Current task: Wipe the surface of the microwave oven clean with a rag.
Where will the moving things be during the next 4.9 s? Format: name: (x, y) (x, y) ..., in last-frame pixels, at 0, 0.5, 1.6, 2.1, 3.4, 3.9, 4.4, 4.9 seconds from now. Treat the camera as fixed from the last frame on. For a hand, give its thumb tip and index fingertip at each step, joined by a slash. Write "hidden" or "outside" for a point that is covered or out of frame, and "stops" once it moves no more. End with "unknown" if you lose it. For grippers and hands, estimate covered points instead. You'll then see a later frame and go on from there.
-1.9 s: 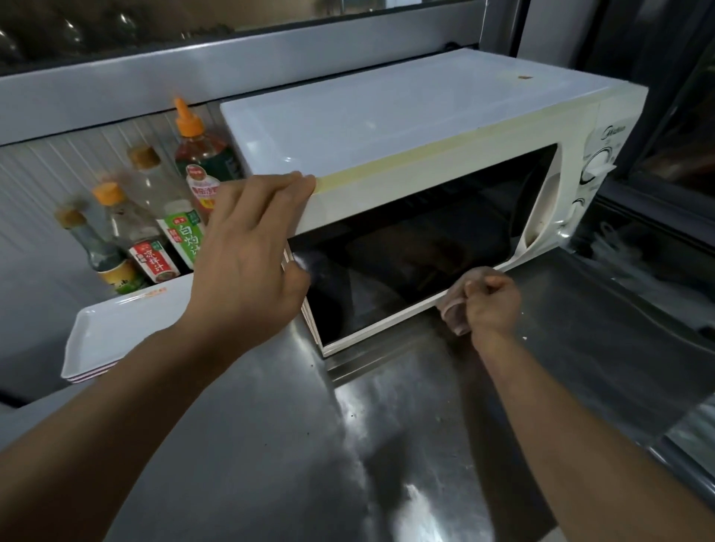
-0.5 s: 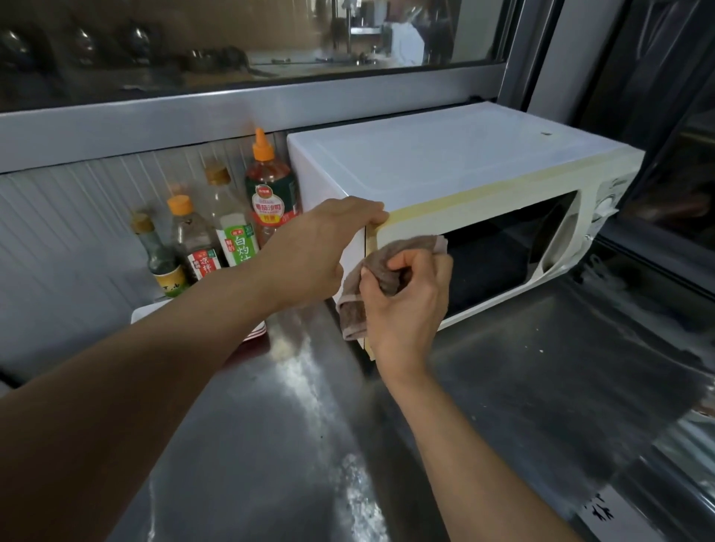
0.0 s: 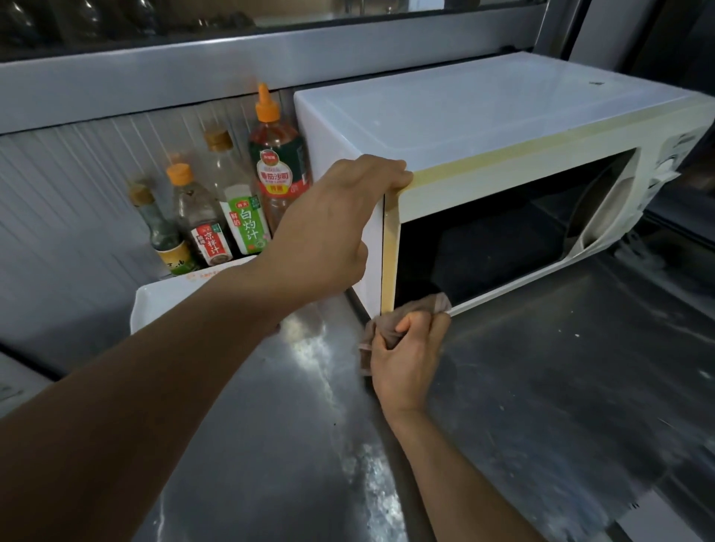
brown cloth rag: (397, 325) (413, 259) (599, 183) (593, 189) (527, 217) (494, 283) (463, 283) (452, 236)
left hand: (342, 243)/(399, 171) (340, 223)/(405, 167) (418, 212)/(455, 165) (425, 208)/(455, 167) (421, 204)/(453, 165) (420, 205)/(452, 154) (376, 228)/(415, 172) (364, 249)/(418, 169)
right hand: (376, 334)/(399, 328) (402, 271)/(419, 250) (592, 197)/(610, 176) (583, 216)/(617, 170) (517, 231)/(552, 200) (492, 289)/(517, 264) (455, 289)/(474, 267) (451, 239)/(469, 217)

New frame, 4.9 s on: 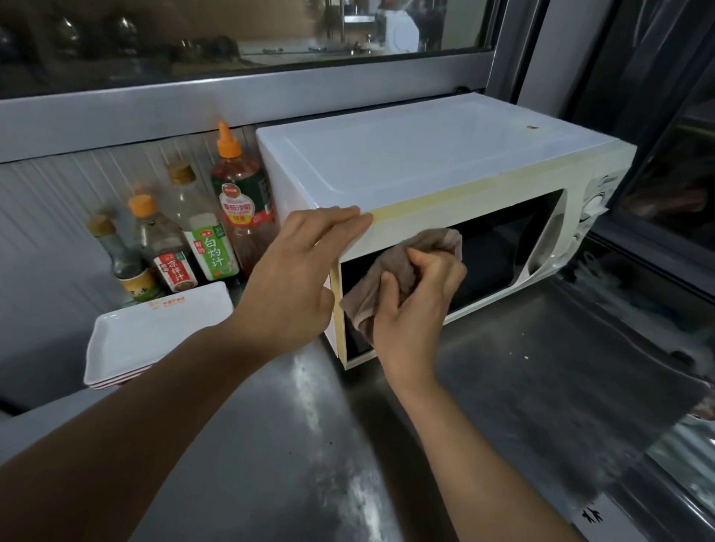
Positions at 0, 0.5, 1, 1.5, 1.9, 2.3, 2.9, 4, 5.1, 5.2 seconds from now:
brown cloth rag: (394, 272) (380, 315) (360, 359) (359, 366) (430, 332) (484, 309) (460, 320) (360, 393) (227, 345) (226, 354)
left hand: (307, 287)/(356, 213) (306, 293)/(355, 211) (306, 288)/(355, 211) (320, 289)/(354, 213) (323, 281)/(350, 218) (356, 272)/(352, 222) (354, 276)/(353, 222) (216, 342)/(247, 251) (24, 308)/(75, 238) (31, 307)/(84, 241)
right hand: (394, 274)/(409, 255) (380, 319)/(388, 300) (358, 362)/(365, 347) (368, 357)/(388, 350) (442, 327)/(457, 319) (492, 302)/(498, 295) (477, 310)/(488, 305) (365, 368)/(376, 339) (238, 324)/(257, 268) (233, 334)/(256, 273)

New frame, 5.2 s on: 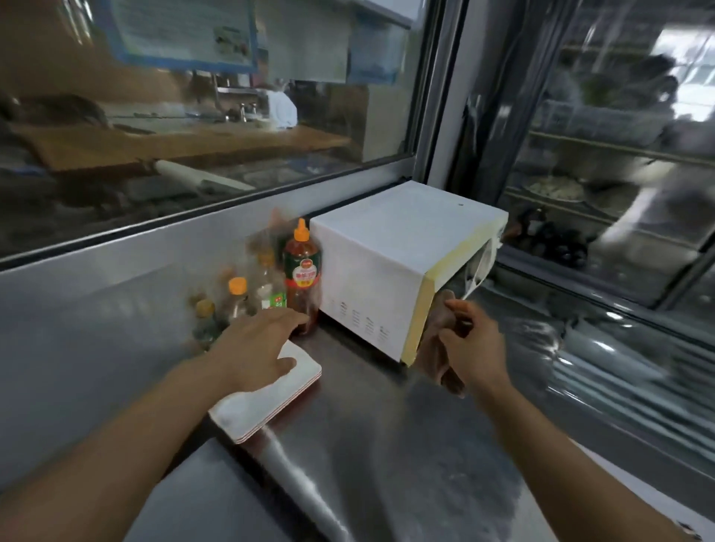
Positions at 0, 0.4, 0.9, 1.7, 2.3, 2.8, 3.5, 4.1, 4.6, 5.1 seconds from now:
brown cloth rag: (440, 340) (434, 304) (410, 270) (392, 281) (366, 252) (350, 241) (340, 245) (356, 261) (387, 274) (406, 296)
left hand: (301, 355)/(310, 308) (335, 331)/(347, 292) (347, 291)/(362, 254) (330, 250)/(351, 226) (325, 252)/(342, 225) (312, 258)/(339, 219) (315, 256)/(335, 221) (319, 260)/(341, 226) (332, 265)/(348, 224) (350, 274)/(360, 230)
right hand: (445, 328)/(444, 299) (445, 310)/(442, 277) (415, 285)/(406, 267) (394, 295)/(380, 273) (371, 272)/(361, 243) (352, 258)/(344, 233) (341, 262)/(330, 243) (358, 279)/(348, 254) (394, 289)/(382, 263) (414, 308)/(399, 285)

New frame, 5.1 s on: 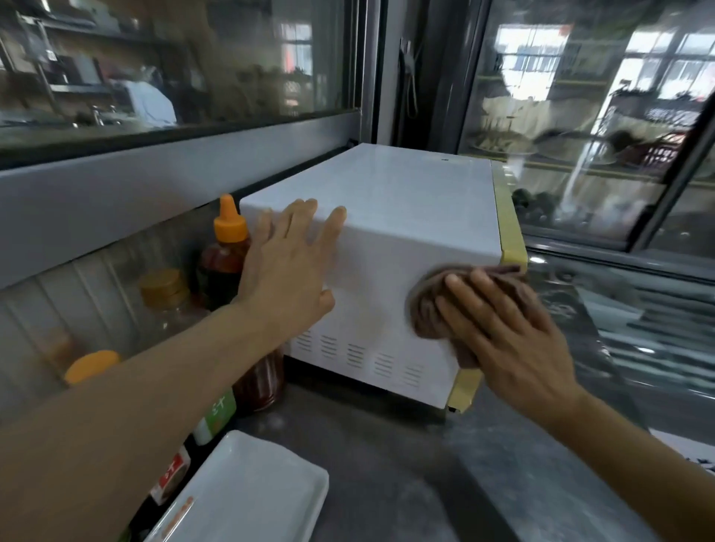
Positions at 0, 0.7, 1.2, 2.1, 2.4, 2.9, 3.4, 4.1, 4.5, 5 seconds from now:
brown cloth rag: (460, 302) (482, 289) (388, 353) (314, 346) (346, 356) (388, 370) (358, 361) (483, 331) (488, 269) (485, 341)
left hand: (337, 286)/(345, 200) (325, 294)/(337, 205) (291, 276)/(318, 198) (287, 273)/(319, 198) (289, 272)/(320, 196) (292, 276)/(320, 198) (290, 282)/(317, 201) (373, 298)/(401, 218) (371, 294)/(401, 214) (374, 299)/(398, 224)
right hand: (477, 321)/(445, 284) (478, 314)/(474, 273) (406, 383)/(374, 347) (332, 373)/(292, 355) (377, 391)/(331, 366) (427, 418)/(380, 387) (380, 398)/(346, 377) (510, 353)/(474, 319) (498, 297)/(508, 239) (475, 341)/(516, 301)

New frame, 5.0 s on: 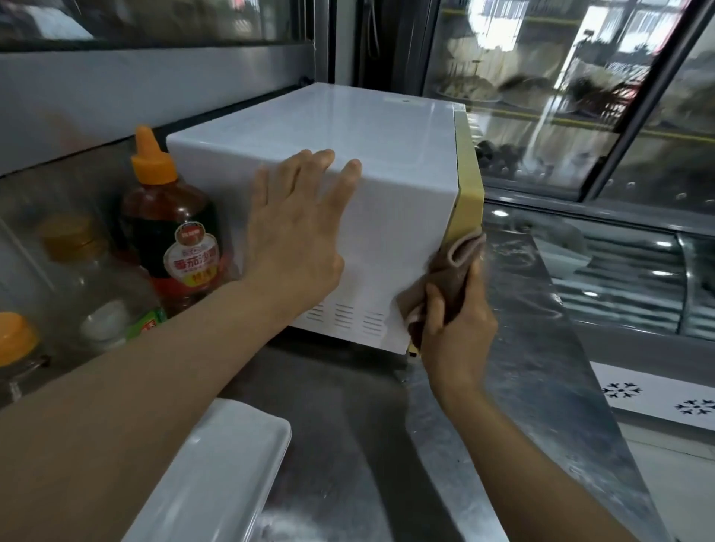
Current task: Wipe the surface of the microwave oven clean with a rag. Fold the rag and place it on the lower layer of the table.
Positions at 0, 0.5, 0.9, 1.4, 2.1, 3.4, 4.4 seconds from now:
brown cloth rag: (442, 286) (410, 361) (426, 372) (493, 313) outside hidden outside
left hand: (328, 247)/(350, 162) (328, 250)/(352, 162) (328, 256)/(350, 160) (341, 265)/(353, 155) (523, 508)/(491, 275) unknown
right hand: (433, 286)/(473, 244) (415, 354)/(439, 324) (440, 364)/(440, 350) (510, 303)/(499, 284) outside unknown

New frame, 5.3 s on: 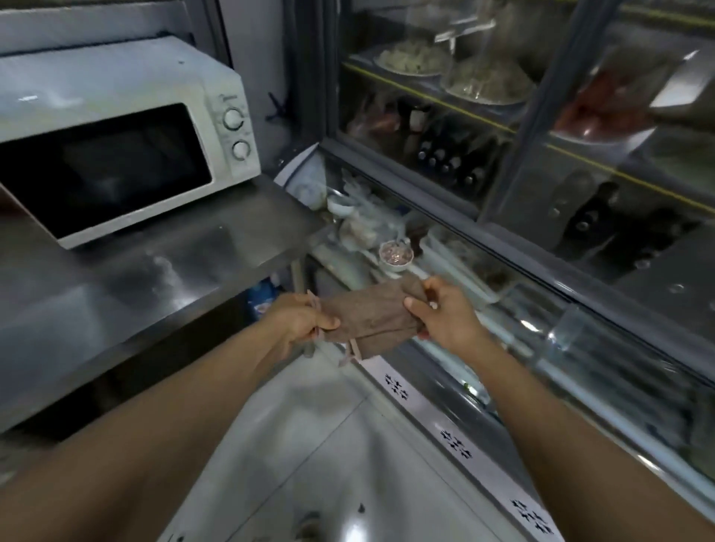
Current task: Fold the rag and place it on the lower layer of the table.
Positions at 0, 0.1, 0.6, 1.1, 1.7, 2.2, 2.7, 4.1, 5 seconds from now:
brown cloth rag: (372, 317) (360, 314) (316, 323) (306, 335) (291, 355) (275, 346) (271, 351) (292, 317) (292, 317)
left hand: (338, 329)/(332, 318) (326, 320)/(323, 314) (287, 329)/(290, 321) (284, 347)/(279, 339) (273, 367)/(276, 363) (260, 355)/(262, 354) (263, 365)/(257, 355) (288, 326)/(276, 313) (277, 169)/(256, 147)
right hand: (406, 298)/(411, 297) (391, 296)/(396, 294) (339, 312)/(339, 301) (331, 328)/(322, 315) (311, 350)/(301, 342) (289, 341)/(286, 332) (288, 355)/(280, 336) (325, 308)/(307, 289) (337, 156)/(313, 116)

